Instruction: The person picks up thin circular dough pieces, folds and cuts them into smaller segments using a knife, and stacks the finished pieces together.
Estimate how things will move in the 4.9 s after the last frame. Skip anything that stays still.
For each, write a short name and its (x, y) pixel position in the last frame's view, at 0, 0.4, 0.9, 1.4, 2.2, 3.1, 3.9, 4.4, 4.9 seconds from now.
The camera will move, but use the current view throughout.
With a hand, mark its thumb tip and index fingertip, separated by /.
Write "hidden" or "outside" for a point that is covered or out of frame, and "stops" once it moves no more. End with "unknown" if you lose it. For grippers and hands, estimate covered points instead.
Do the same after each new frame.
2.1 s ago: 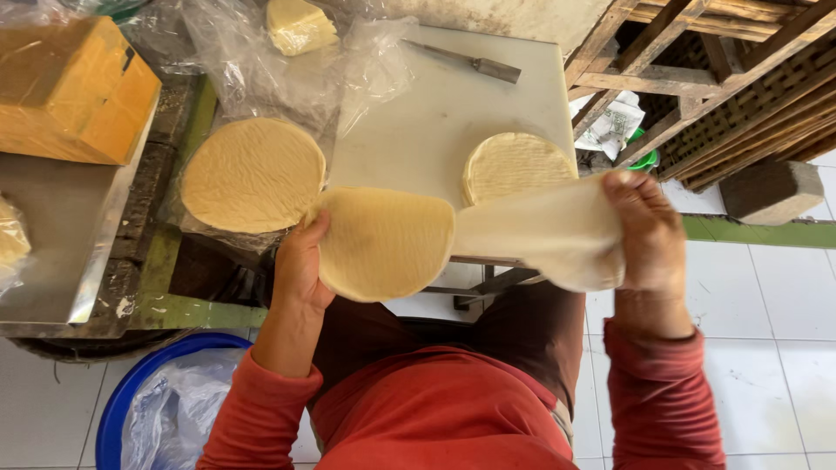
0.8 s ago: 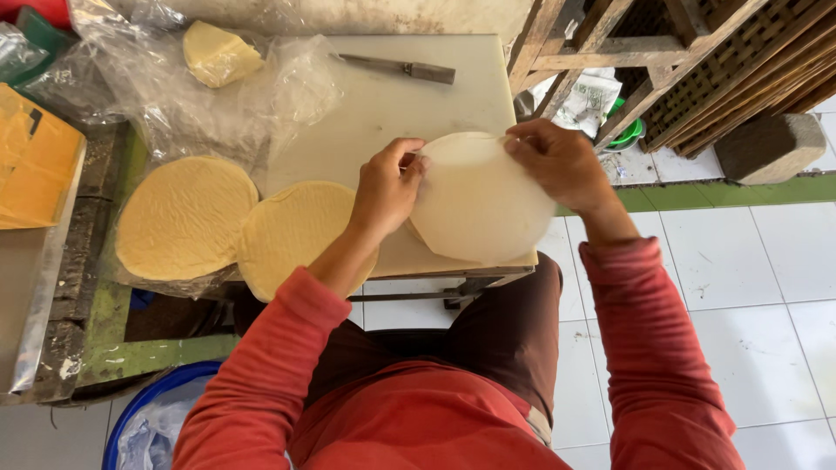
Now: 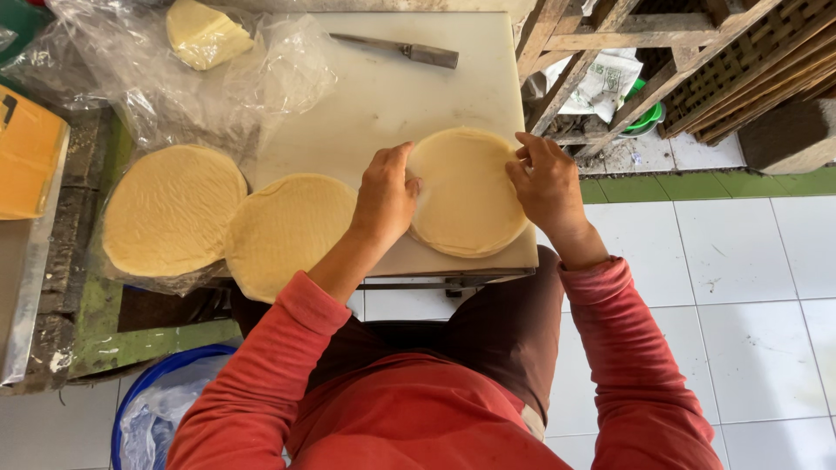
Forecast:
small stack of thin round dough sheets: (293, 236) (293, 236) (293, 236) (296, 249) (318, 264) (337, 256) (338, 266) stops
left hand: (415, 181)/(410, 143) (410, 183)/(411, 148) (314, 210)/(300, 183) (273, 284)/(264, 274) (307, 310)/(312, 294) (322, 310)/(333, 301) (325, 305)/(315, 296) (310, 289)/(286, 268) (308, 283)/(283, 255)
right hand: (510, 161)/(519, 135) (515, 164)/(517, 142) (483, 179)/(494, 152) (335, 320)/(316, 287) (314, 317)/(312, 298) (348, 288)/(352, 283) (316, 316)/(323, 280) (322, 295)/(326, 287) (337, 279)/(340, 272)

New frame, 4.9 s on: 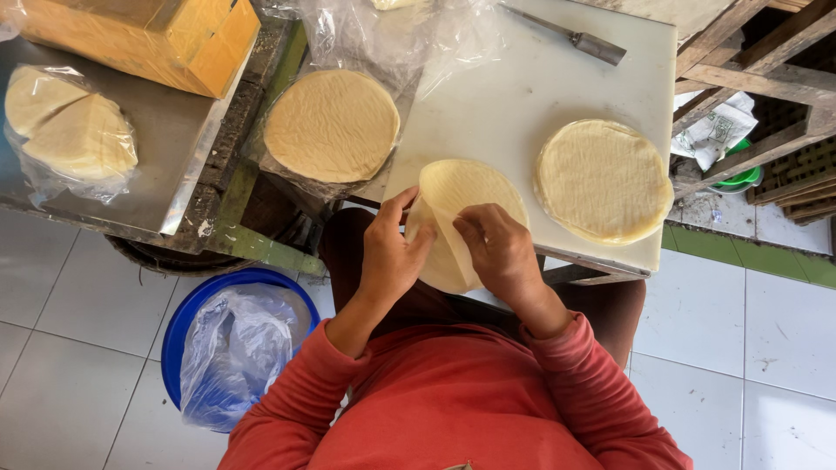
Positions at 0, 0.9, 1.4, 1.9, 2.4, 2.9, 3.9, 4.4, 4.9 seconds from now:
small stack of thin round dough sheets: (468, 215) (467, 215) (473, 238) (461, 178) (457, 166) stops
thin round dough sheet: hidden hidden hidden (532, 186) (595, 184) (695, 192) (609, 193) stops
left hand: (427, 221)/(413, 189) (434, 209)/(436, 190) (459, 184)/(467, 184) (434, 131)/(439, 136) (420, 131)/(416, 122) (592, 168)/(620, 131) (553, 167)/(557, 141) (552, 167)/(560, 143) (547, 172)/(558, 149)
right hand: (459, 224)/(463, 219) (440, 203)/(456, 197) (485, 193)/(495, 184) (565, 161)/(562, 168) (664, 148)/(655, 157) (705, 153)/(696, 149) (653, 181)/(662, 160) stops

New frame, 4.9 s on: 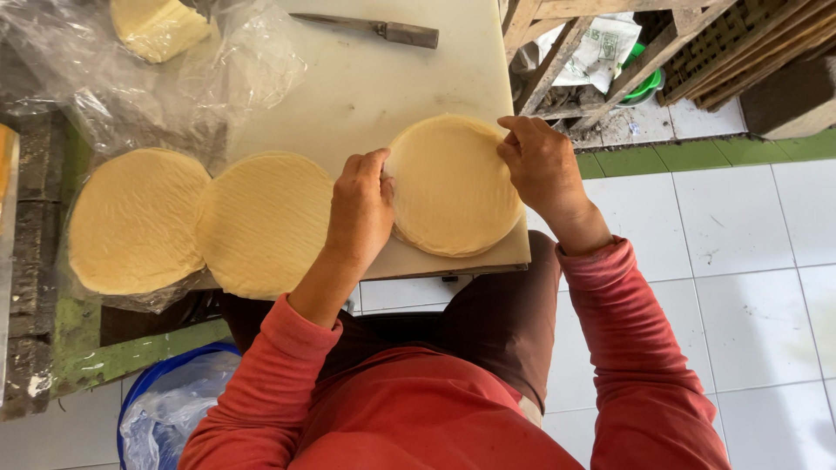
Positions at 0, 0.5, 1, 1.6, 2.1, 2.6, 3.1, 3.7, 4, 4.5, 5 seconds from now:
small stack of thin round dough sheets: (268, 225) (268, 225) (268, 225) (279, 257) (275, 262) (294, 258) (287, 270) (296, 268) (303, 260) (302, 269) (292, 248)
thin round dough sheet: (453, 184) (448, 186) (435, 186) stops
thin round dough sheet: hidden hidden hidden hidden hidden hidden hidden hidden hidden (365, 268) (413, 245)
left hand: (387, 180)/(386, 152) (364, 192)/(354, 164) (230, 306)/(225, 291) (275, 316)/(257, 278) (286, 323)/(243, 286) (309, 317)/(281, 271) (243, 310)/(243, 279) (250, 308)/(259, 278) (269, 315)/(284, 293) (225, 269)/(245, 254) (210, 221)/(233, 213)
right hand: (500, 144)/(503, 122) (503, 143)/(503, 134) (304, 309)/(283, 279) (305, 298)/(300, 292) (281, 307)/(276, 295) (286, 306)/(283, 305) (300, 286)/(307, 280) (284, 311)/(295, 296) (281, 298)/(291, 271) (395, 222)/(391, 230) (481, 195)/(472, 200)

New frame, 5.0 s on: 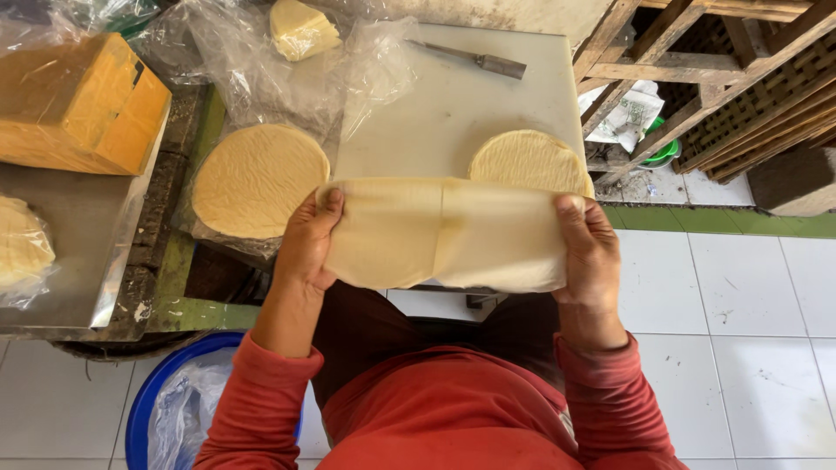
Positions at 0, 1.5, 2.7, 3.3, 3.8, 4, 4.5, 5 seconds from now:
small stack of thin round dough sheets: (388, 231) (369, 204) stops
thin round dough sheet: (503, 238) (527, 193) (525, 187) stops
left hand: (335, 192)/(351, 191) (480, 163)/(477, 136) (471, 182)/(470, 144) (468, 182)/(465, 141) (486, 175)/(480, 141) (517, 240)/(502, 196) (522, 263)/(510, 217) (340, 267)/(353, 262)
right hand: (572, 201)/(560, 206) (559, 166)/(560, 163) (562, 172)/(572, 159) (565, 204)/(585, 161) (563, 188)/(586, 153) (519, 213)/(511, 177) (504, 188)/(515, 152) (389, 257)/(369, 245)

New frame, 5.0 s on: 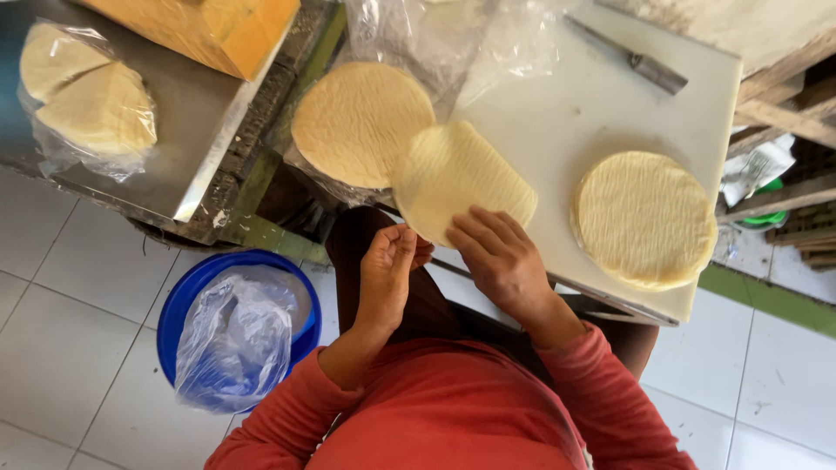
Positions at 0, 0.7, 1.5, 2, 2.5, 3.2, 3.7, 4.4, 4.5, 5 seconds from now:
small stack of thin round dough sheets: (461, 181) (490, 241) (550, 337) (544, 283) (501, 253) (494, 236) (487, 247) (491, 242) (489, 241) (492, 259)
left hand: (407, 234)/(418, 232) (476, 266)/(485, 249) (549, 294)/(562, 268) (511, 258)/(526, 259) (500, 250)/(508, 249) (510, 277)/(517, 270) (498, 278)/(500, 267) (509, 284)/(498, 274) (509, 284)/(498, 278) (490, 267)/(491, 250)
right hand: (463, 244)/(449, 225) (489, 282)/(495, 251) (617, 283)/(591, 266) (557, 229)/(565, 209) (530, 267)/(534, 254) (533, 272)/(527, 268) (518, 270)/(516, 267) (522, 274)/(515, 263) (511, 274)/(511, 264) (519, 278)/(516, 269)

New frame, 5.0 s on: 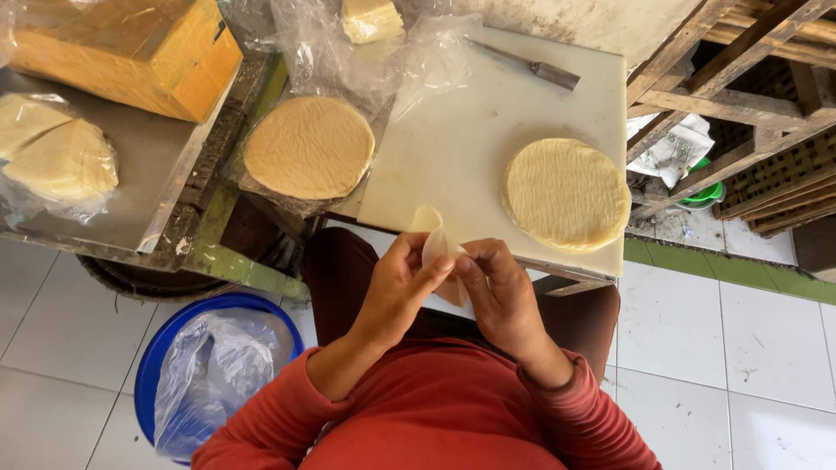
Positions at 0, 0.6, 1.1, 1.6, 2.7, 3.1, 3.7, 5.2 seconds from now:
small stack of thin round dough sheets: (440, 251) (447, 232) (457, 253) (450, 282) (445, 236) (435, 217) (421, 165) (421, 165)
thin round dough sheet: hidden hidden hidden hidden (507, 251) (534, 254) (700, 271) (557, 210)
left hand: (440, 259)/(441, 246) (458, 259)/(461, 251) (444, 258)/(445, 251) (452, 260)/(454, 254) (406, 198)/(415, 201) (380, 157)/(393, 158) (496, 170)/(482, 132) (504, 199)/(523, 207)
right hand: (466, 264)/(464, 258) (465, 260)/(464, 246) (476, 255)/(470, 243) (461, 265)/(460, 257) (532, 239)/(523, 235) (599, 259)/(584, 241) (743, 246)/(715, 241) (593, 259)/(584, 240)

